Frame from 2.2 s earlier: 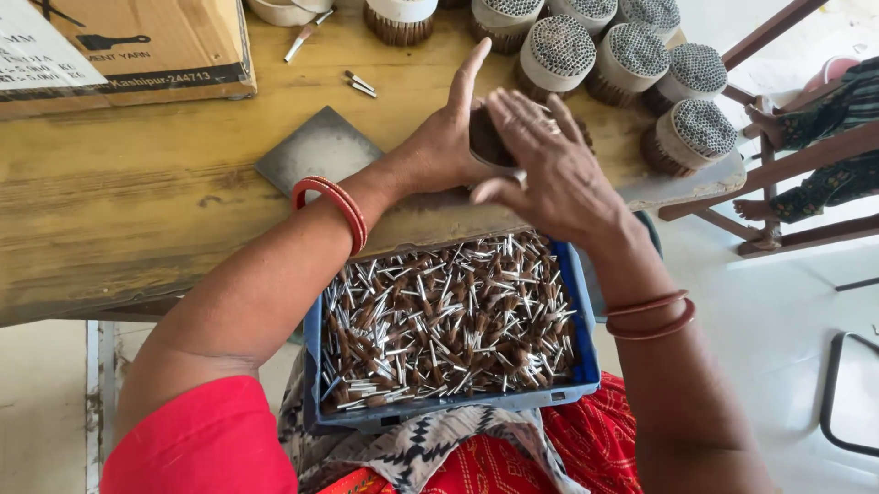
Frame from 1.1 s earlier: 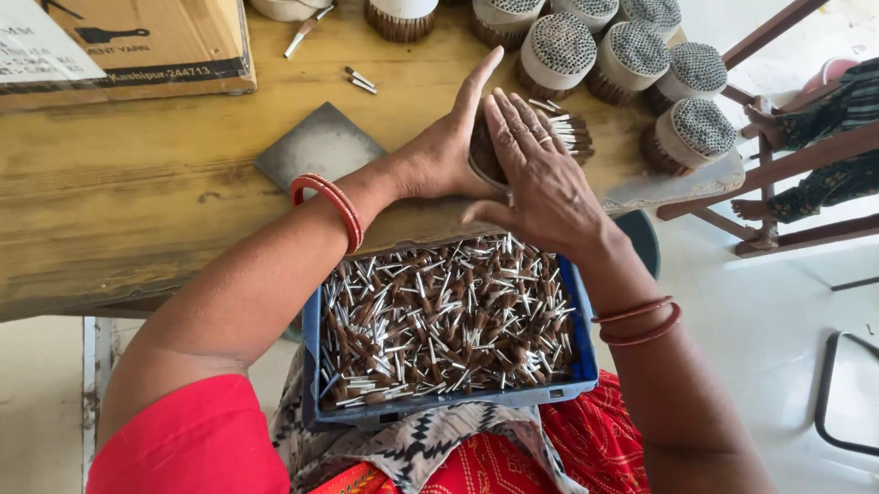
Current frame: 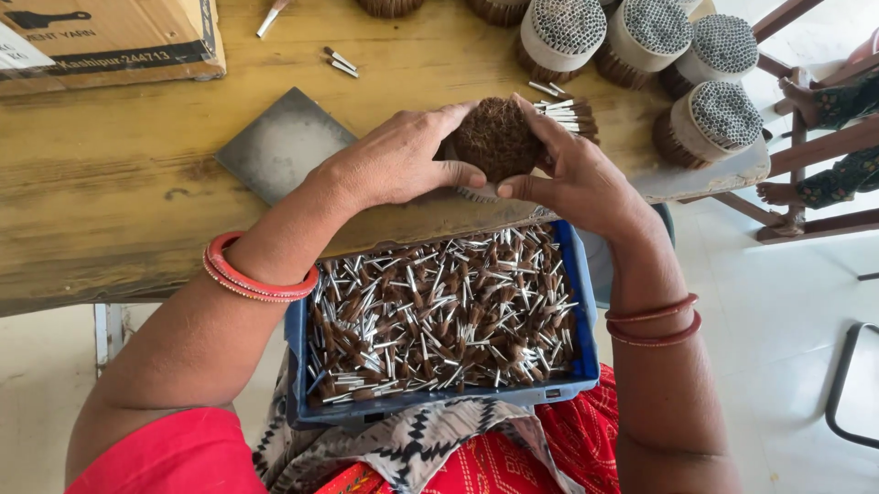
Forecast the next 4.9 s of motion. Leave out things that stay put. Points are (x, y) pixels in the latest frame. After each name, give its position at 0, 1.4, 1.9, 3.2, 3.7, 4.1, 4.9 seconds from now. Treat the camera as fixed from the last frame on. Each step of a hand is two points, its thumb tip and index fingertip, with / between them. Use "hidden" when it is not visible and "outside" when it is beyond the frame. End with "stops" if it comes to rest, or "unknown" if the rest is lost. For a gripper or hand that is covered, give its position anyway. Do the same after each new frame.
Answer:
round bundle of brown brush tips in a white ring: (494, 144) (487, 155) (518, 137) (312, 104) (297, 153) (273, 128) (272, 117)
left hand: (487, 184)/(480, 101) (460, 207)/(466, 106) (514, 164)/(496, 90) (358, 162)/(266, 44) (338, 191)/(244, 74) (323, 171)/(188, 66) (331, 140)/(214, 45)
right hand: (496, 197)/(517, 94) (491, 213)/(506, 116) (549, 170)/(556, 119) (644, 334)/(638, 295) (629, 331)/(630, 301) (621, 321)/(624, 294) (620, 318)/(626, 292)

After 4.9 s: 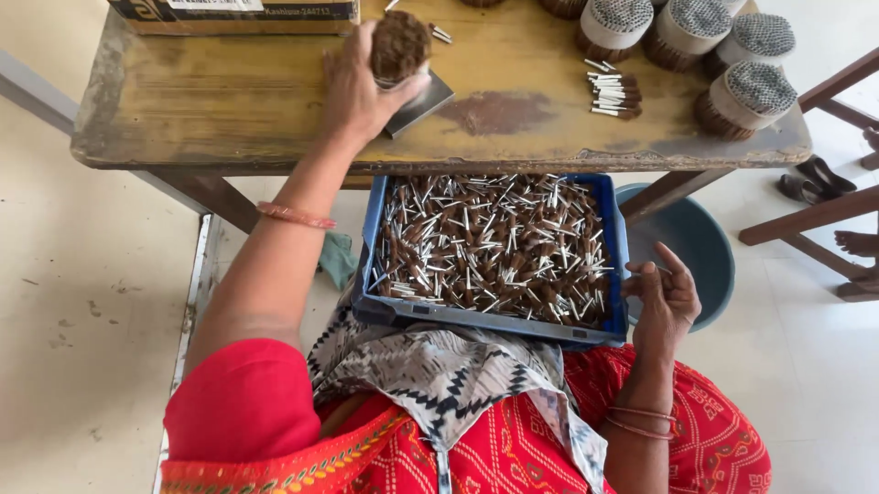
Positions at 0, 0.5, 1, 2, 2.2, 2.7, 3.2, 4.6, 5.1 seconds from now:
round bundle of brown brush tips in a white ring: (400, 52) (417, 48) (405, 89) (394, 50) (397, 71) (392, 48) (405, 62) (406, 56) (517, 53)
left hand: (433, 73)/(378, 3) (444, 95)/(399, 3) (435, 122)/(382, 41) (424, 79)/(371, 12) (424, 112)/(363, 29) (424, 84)/(373, 18) (434, 110)/(391, 26) (433, 95)/(393, 32) (526, 72)/(538, 39)
right hand: (650, 269)/(658, 251) (649, 273)/(656, 256) (646, 272)/(652, 256) (637, 271)/(640, 258) (641, 273)/(644, 261) (640, 272)/(643, 259) (638, 272)/(640, 259) stops

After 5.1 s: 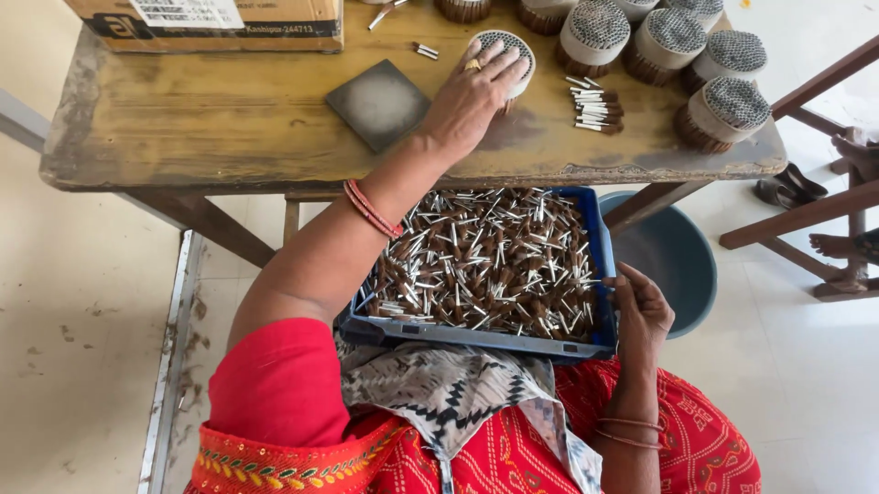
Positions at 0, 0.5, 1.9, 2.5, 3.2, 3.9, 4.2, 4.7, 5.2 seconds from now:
handful of brown brush tips with silver ferrules: hidden hidden hidden hidden (514, 252) (517, 256) (516, 234) (511, 243) (519, 250)
right hand: (621, 280)/(621, 266) (626, 276)/(626, 262) (602, 283)/(614, 262) (598, 280)/(620, 259) (545, 238)/(542, 222) (546, 243)/(545, 231) (537, 239)/(545, 222) (541, 244)/(539, 231) (523, 262)/(527, 240)

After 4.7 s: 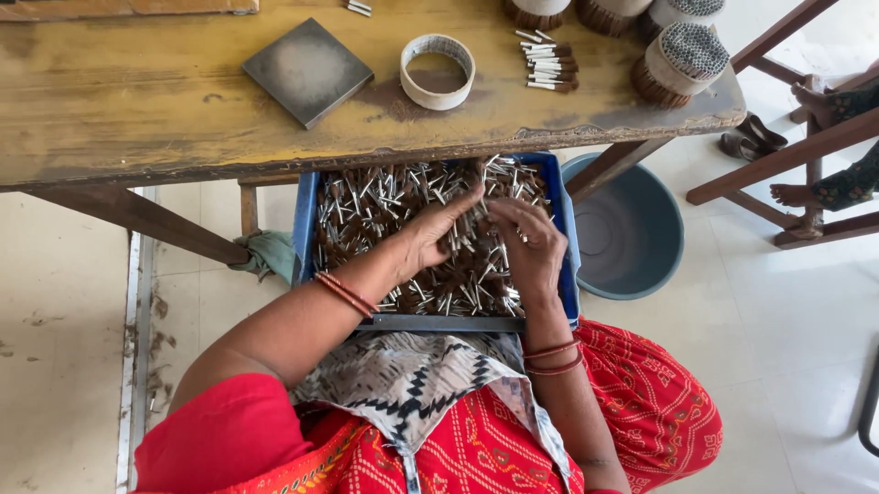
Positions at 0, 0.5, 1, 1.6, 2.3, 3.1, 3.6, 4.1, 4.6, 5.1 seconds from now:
handful of brown brush tips with silver ferrules: (470, 220) (478, 227) (470, 197) (463, 215) (460, 212) (461, 212) (466, 222) (456, 222) (469, 219) (462, 228)
left hand: (490, 208)/(487, 213) (485, 254)/(479, 234) (489, 222)/(480, 204) (485, 204)/(483, 208) (485, 201)/(482, 213) (485, 199)/(488, 206) (481, 241)/(478, 226) (482, 213)/(488, 210) (482, 242)/(476, 227) (485, 221)/(489, 213)
right hand: (498, 219)/(495, 206) (479, 240)/(482, 217) (486, 217)/(491, 197) (485, 221)/(485, 207) (489, 223)/(486, 208) (489, 221)/(489, 206) (484, 227)/(481, 212) (455, 247)/(473, 198) (487, 225)/(481, 208) (461, 236)/(487, 190)

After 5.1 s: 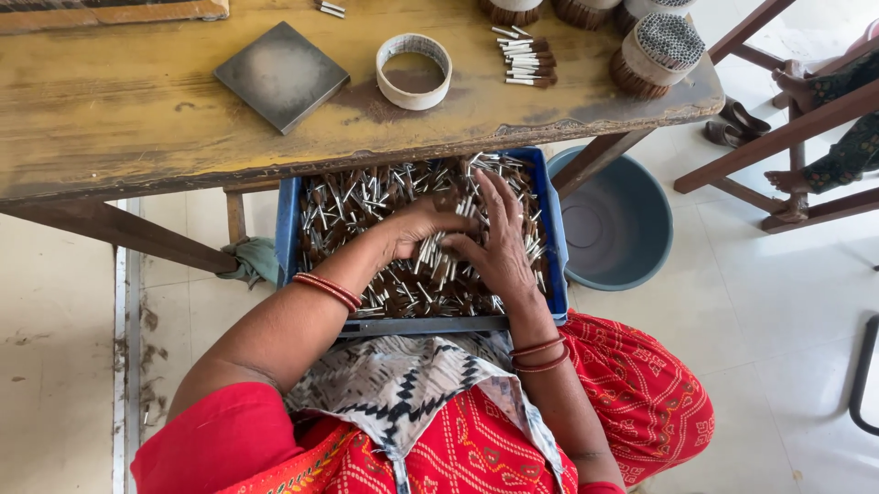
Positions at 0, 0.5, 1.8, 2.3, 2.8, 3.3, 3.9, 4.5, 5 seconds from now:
handful of brown brush tips with silver ferrules: (448, 226) (446, 225) (436, 217) (442, 225) (445, 231) (457, 219) (444, 225) (432, 201) (454, 217)
left hand: (470, 218)/(474, 210) (466, 227)/(452, 221) (462, 206)/(467, 203) (468, 231)/(462, 221) (468, 215)/(477, 210) (466, 238)/(465, 218) (468, 224)/(464, 214) (444, 179)/(450, 184) (476, 221)/(480, 207)
right hand: (445, 235)/(468, 186) (477, 221)/(468, 209) (448, 237)/(464, 191) (466, 226)/(461, 205) (441, 241)/(462, 188) (460, 223)/(462, 194) (468, 222)/(471, 208) (449, 252)/(431, 233) (439, 246)/(464, 190)

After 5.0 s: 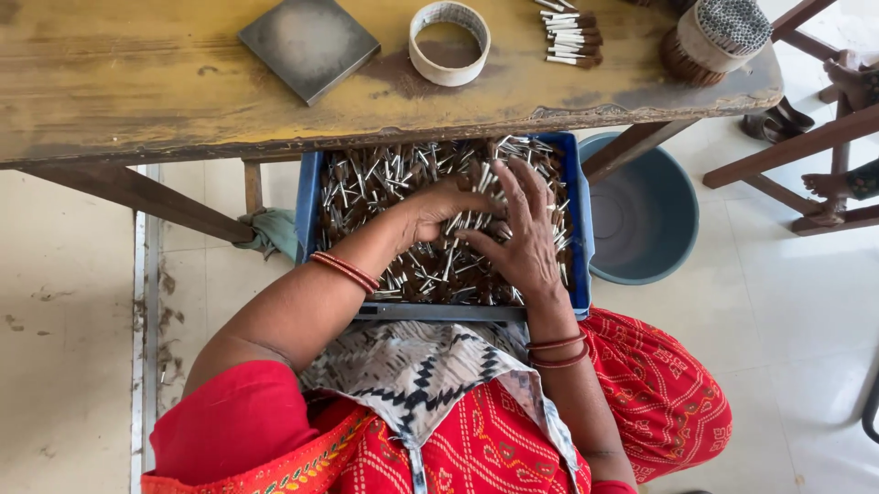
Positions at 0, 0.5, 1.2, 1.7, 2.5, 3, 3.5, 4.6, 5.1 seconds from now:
handful of brown brush tips with silver ferrules: (474, 200) (468, 196) (468, 195) (457, 227) (471, 191) (473, 183) (480, 187) (467, 168) (465, 172)
left hand: (497, 206)/(501, 191) (493, 198)/(492, 190) (492, 184)/(493, 191) (490, 236)/(503, 217) (493, 180)/(499, 190) (487, 205)/(486, 184) (493, 209)/(486, 200) (491, 197)/(481, 184) (480, 161)/(483, 162)
right hand: (459, 232)/(490, 173) (502, 204)/(500, 190) (491, 211)/(494, 188) (462, 238)/(470, 180) (468, 227)/(478, 197) (477, 220)/(476, 193) (483, 210)/(482, 191) (493, 204)/(493, 190) (466, 226)/(450, 209)

